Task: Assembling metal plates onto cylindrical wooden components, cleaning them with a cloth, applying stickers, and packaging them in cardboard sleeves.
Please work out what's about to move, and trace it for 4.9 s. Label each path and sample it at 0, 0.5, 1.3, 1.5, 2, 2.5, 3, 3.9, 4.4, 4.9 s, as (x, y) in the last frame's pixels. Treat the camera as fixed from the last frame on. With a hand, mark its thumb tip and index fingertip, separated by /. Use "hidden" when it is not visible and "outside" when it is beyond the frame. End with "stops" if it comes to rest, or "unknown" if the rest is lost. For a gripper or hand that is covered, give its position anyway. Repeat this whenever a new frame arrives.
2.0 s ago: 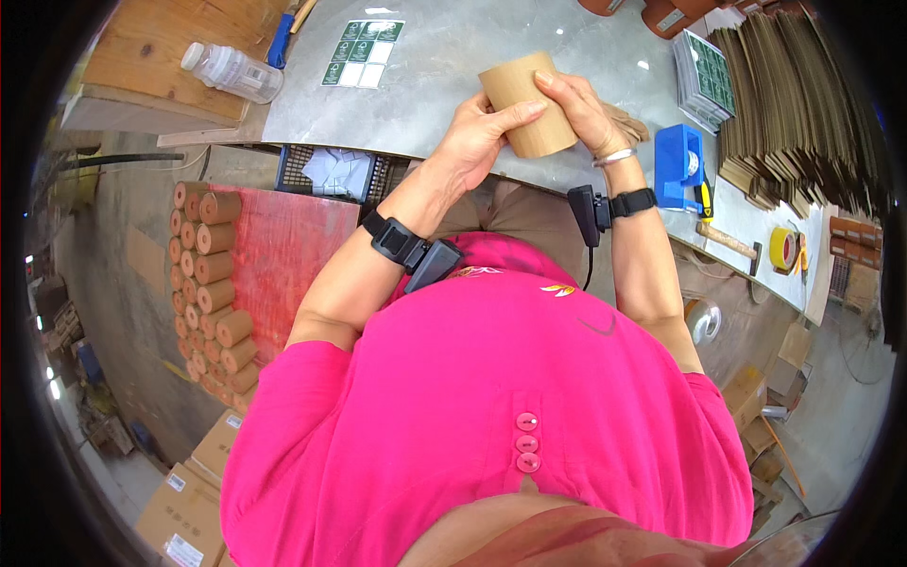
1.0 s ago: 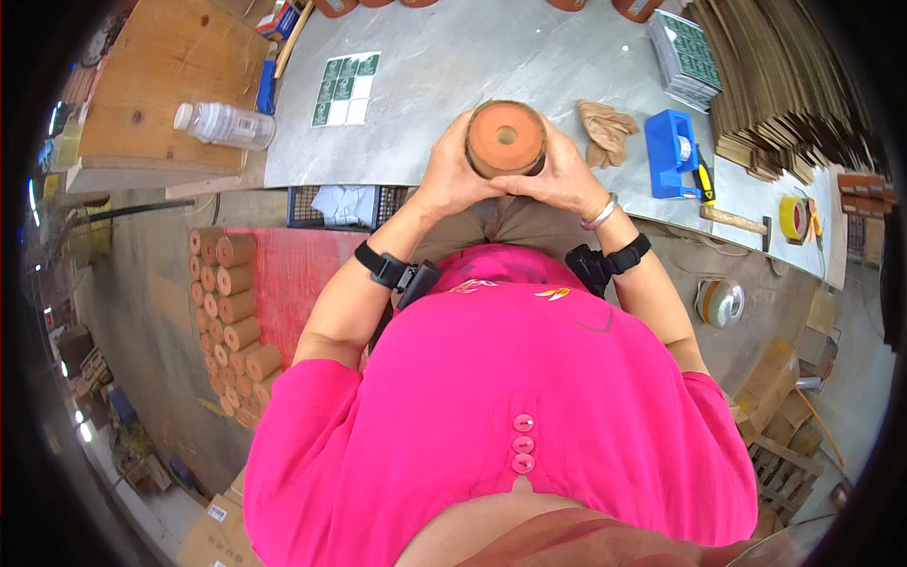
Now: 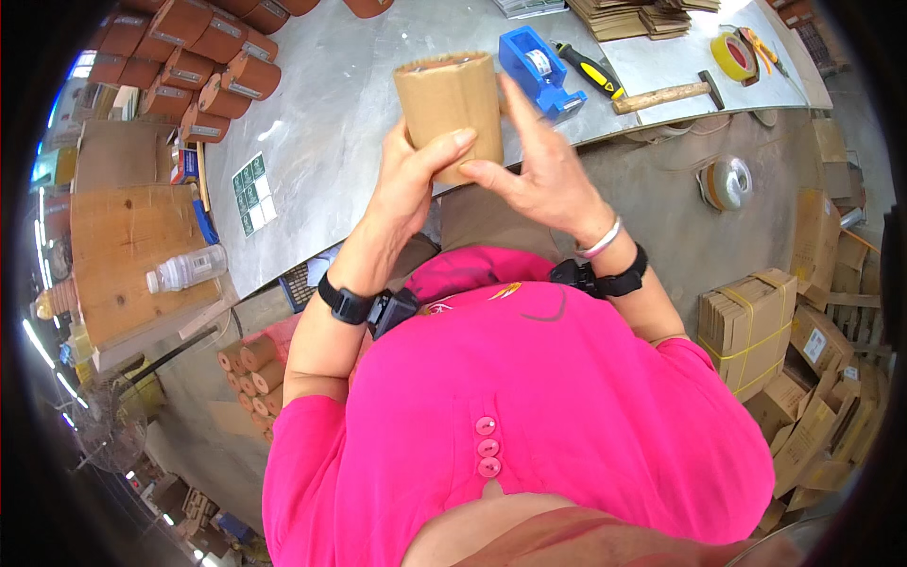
cardboard-wrapped cylinder: (451, 116) (525, 42) (526, 48) (524, 47) (500, 70) (456, 109) (279, 293) (316, 417) (316, 415) (307, 420)
left hand: (462, 129)/(459, 102) (506, 48)/(512, 48) (508, 49)/(514, 51) (508, 47)/(515, 46) (522, 99)/(512, 65) (491, 128)/(493, 73) (325, 220)/(353, 150) (318, 412)/(318, 394) (334, 413)/(325, 396) (321, 391)/(322, 381)
right hand: (472, 159)/(511, 75) (552, 82)/(555, 100) (568, 123)/(564, 141) (568, 128)/(572, 140) (519, 89)/(534, 90) (490, 103)/(540, 67) (401, 204)/(378, 111) (413, 141)/(404, 125) (417, 133)/(413, 120) (425, 130)/(418, 110)

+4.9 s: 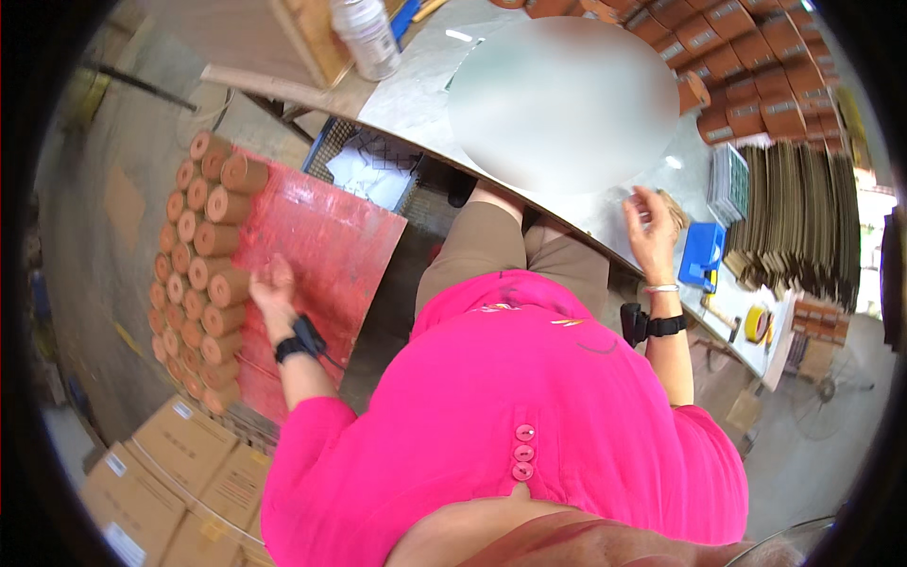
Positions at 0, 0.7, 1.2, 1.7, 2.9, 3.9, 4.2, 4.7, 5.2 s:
orange-brown cylinder with metal plates: (692, 92) (692, 92) (692, 92) hidden (667, 126) (592, 190) (602, 181) (619, 187) (611, 187)
sheet of green stickers: (470, 71) (448, 64) (520, 73) hidden (494, 71) stops
left hand: (254, 272)/(262, 263) (457, 82)/(426, 63) (514, 107)/(514, 101) (492, 85)/(482, 70) (656, 146)/(664, 105) (597, 222)/(596, 160) (591, 220)/(596, 157) (591, 211)/(608, 153) (588, 207)/(599, 152)
right hand: (628, 206)/(636, 192) (646, 215)/(660, 206) (649, 207)/(658, 203) (654, 214)/(664, 211) (648, 221)/(659, 217) (629, 234)/(623, 221) (608, 231)/(603, 222) (625, 228)/(635, 179) (614, 244)/(627, 191)

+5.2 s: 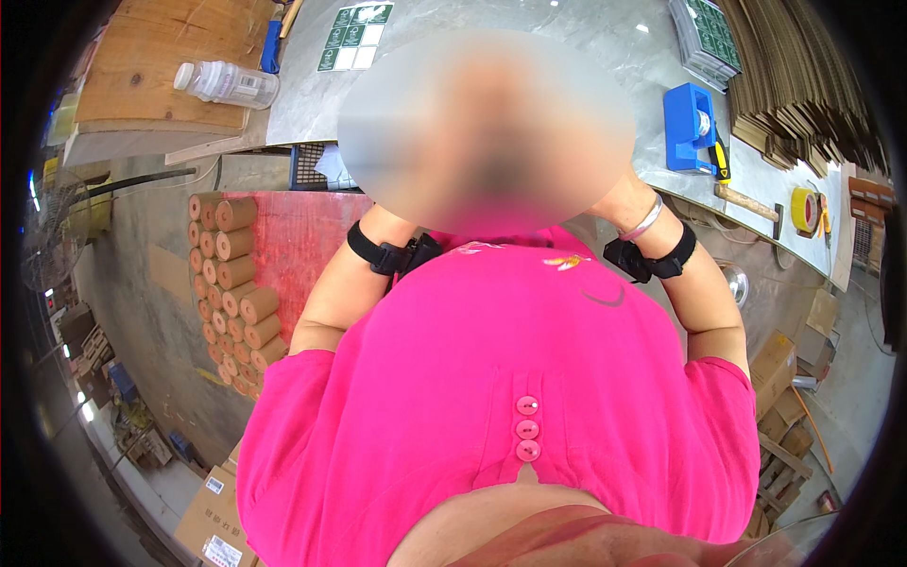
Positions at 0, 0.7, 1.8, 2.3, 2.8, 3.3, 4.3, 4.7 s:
orange-brown cylinder with metal plates: (493, 88) (499, 86) (501, 90) (502, 85) (504, 84) (486, 65) (465, 31) (480, 30)
tan cleaning cloth: hidden (535, 160) (538, 143) (544, 142) (545, 72) (566, 23) (477, 111) (478, 77)
left hand: (506, 117)/(471, 57) (501, 117)/(470, 61) (501, 126)/(476, 60) (502, 125)/(495, 43) (518, 125)/(494, 52) (485, 61)/(493, 44) (412, 7)/(477, 7) (427, 8)/(497, 22)
right hand: (539, 149)/(515, 84) (548, 166)/(509, 107) (552, 149)/(519, 79) (553, 146)/(519, 75) (532, 90)/(517, 52) (559, 19)/(557, 6) (513, 132)/(481, 118) (487, 75)/(468, 55)

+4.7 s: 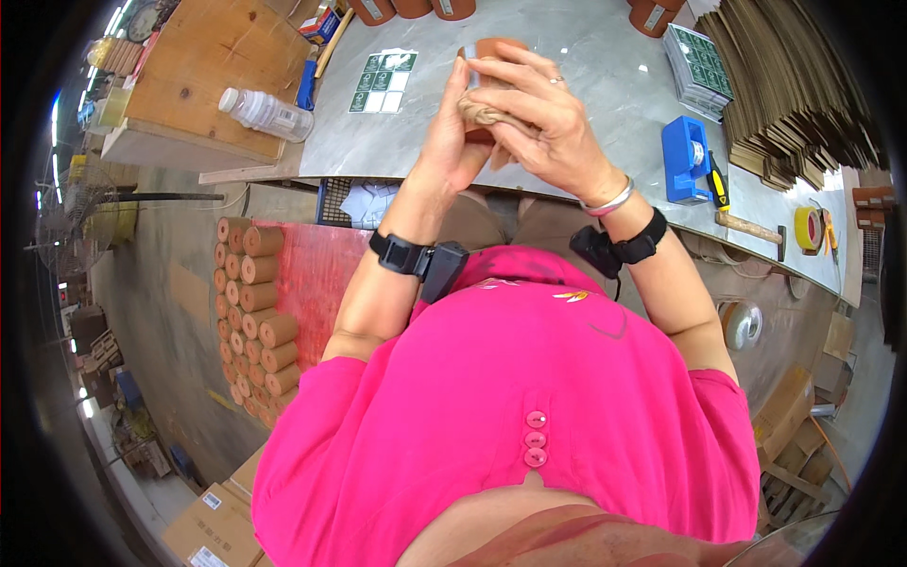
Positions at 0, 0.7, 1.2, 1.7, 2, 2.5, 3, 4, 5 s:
orange-brown cylinder with metal plates: (492, 78) (487, 106) (516, 123) (503, 113) (534, 128) (518, 79) (518, 90) stops
tan cleaning cloth: (489, 119) (587, 110) (564, 84) (595, 145) (565, 78) (573, 145) (610, 133) (619, 134) (619, 134)
sheet of green stickers: (383, 82) (383, 82) (383, 82) (383, 82) (383, 82) (383, 82) (383, 82) (465, 107) (471, 107)
left hand: (446, 58)/(507, 71) (440, 80)/(494, 81) (466, 95)/(517, 100) (443, 81)/(509, 95) (469, 91)/(539, 104) (483, 66)/(507, 63) (458, 101)/(440, 62) (481, 133)/(470, 101) (485, 140)/(486, 119)
right hand: (497, 118)/(480, 99) (588, 98)/(593, 85) (565, 59)/(564, 48) (576, 143)/(578, 127) (557, 72)/(554, 55) (582, 159)/(571, 139) (609, 134)/(627, 105) (501, 111)/(513, 88) (502, 150)/(506, 132)

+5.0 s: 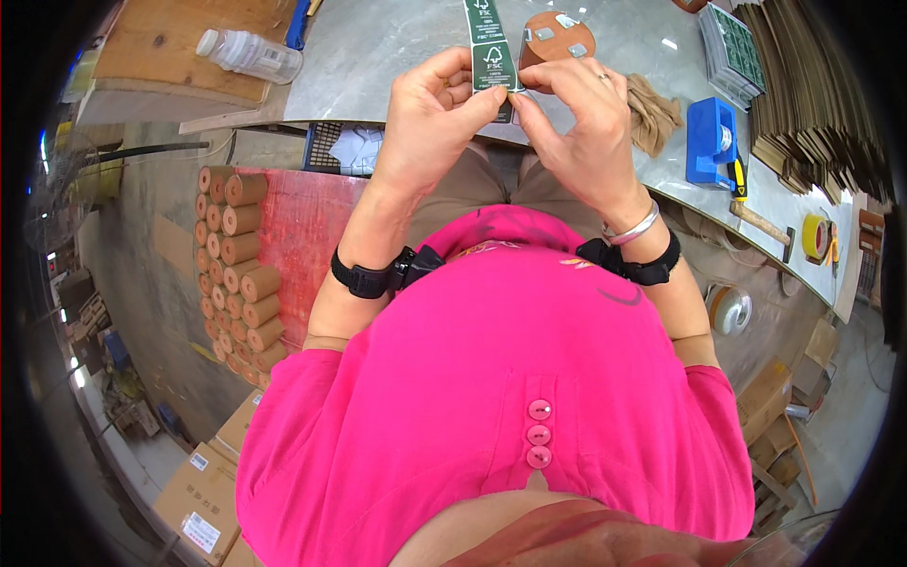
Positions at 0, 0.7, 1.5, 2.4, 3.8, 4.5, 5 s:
orange-brown cylinder with metal plates: (556, 45) (556, 45) (556, 45) (554, 40) (571, 77) (582, 91) (594, 66)
sheet of green stickers: (490, 50) (436, 34) (368, 39) stops
single green sticker: hidden (563, 55) (558, 96) (624, 102) (582, 80) (573, 73) (567, 68)
left hand: (502, 87)/(506, 64) (410, 51)/(393, 25) (536, 98)/(542, 84) (575, 66)/(528, 19) (548, 44)/(574, 51) (579, 6)/(607, 18) (560, 70)/(564, 41)
right hand: (520, 101)/(528, 82) (587, 67)/(585, 63) (586, 97)/(583, 93) (637, 99)/(634, 108) (588, 72)/(598, 89) (600, 21)/(616, 15) (587, 43)/(599, 43)

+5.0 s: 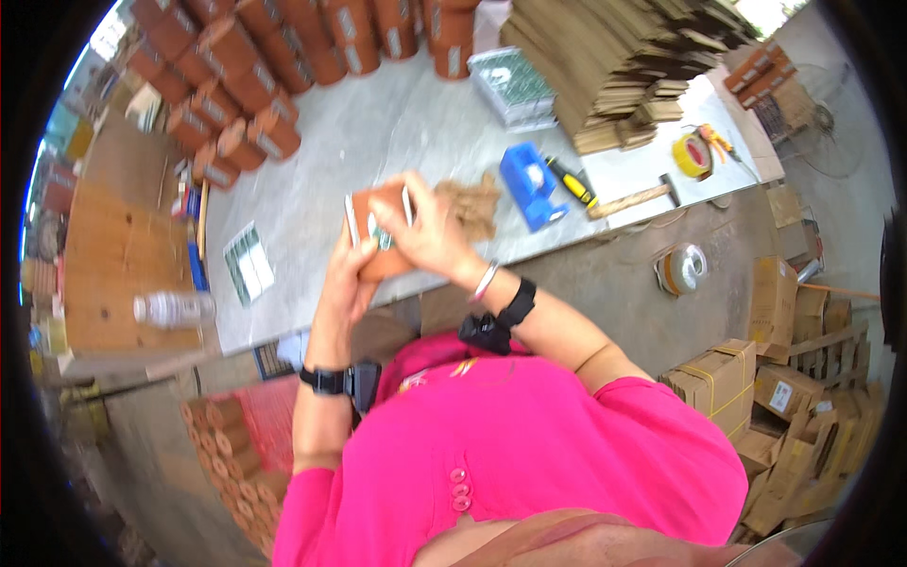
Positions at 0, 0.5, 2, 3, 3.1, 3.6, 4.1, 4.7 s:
orange-brown cylinder with metal plates: (383, 230) (316, 269) (364, 254) (385, 216) (387, 217) (390, 216) (383, 214) (380, 209)
single green sticker: (380, 230) (304, 271) (365, 249) hidden hidden hidden hidden hidden
flat cardboard sleeve strip: hidden outside (389, 231) (390, 250) stops
left hand: (372, 240)/(373, 201) (292, 272)/(322, 244) (348, 250)/(375, 233) (391, 243)/(375, 187) (391, 243)/(378, 188) (394, 237)/(380, 186) (379, 201)/(381, 183) (373, 193)/(378, 179)
right hand: (376, 206)/(392, 191) outside (463, 292)/(424, 255) (448, 288)/(415, 268) stops

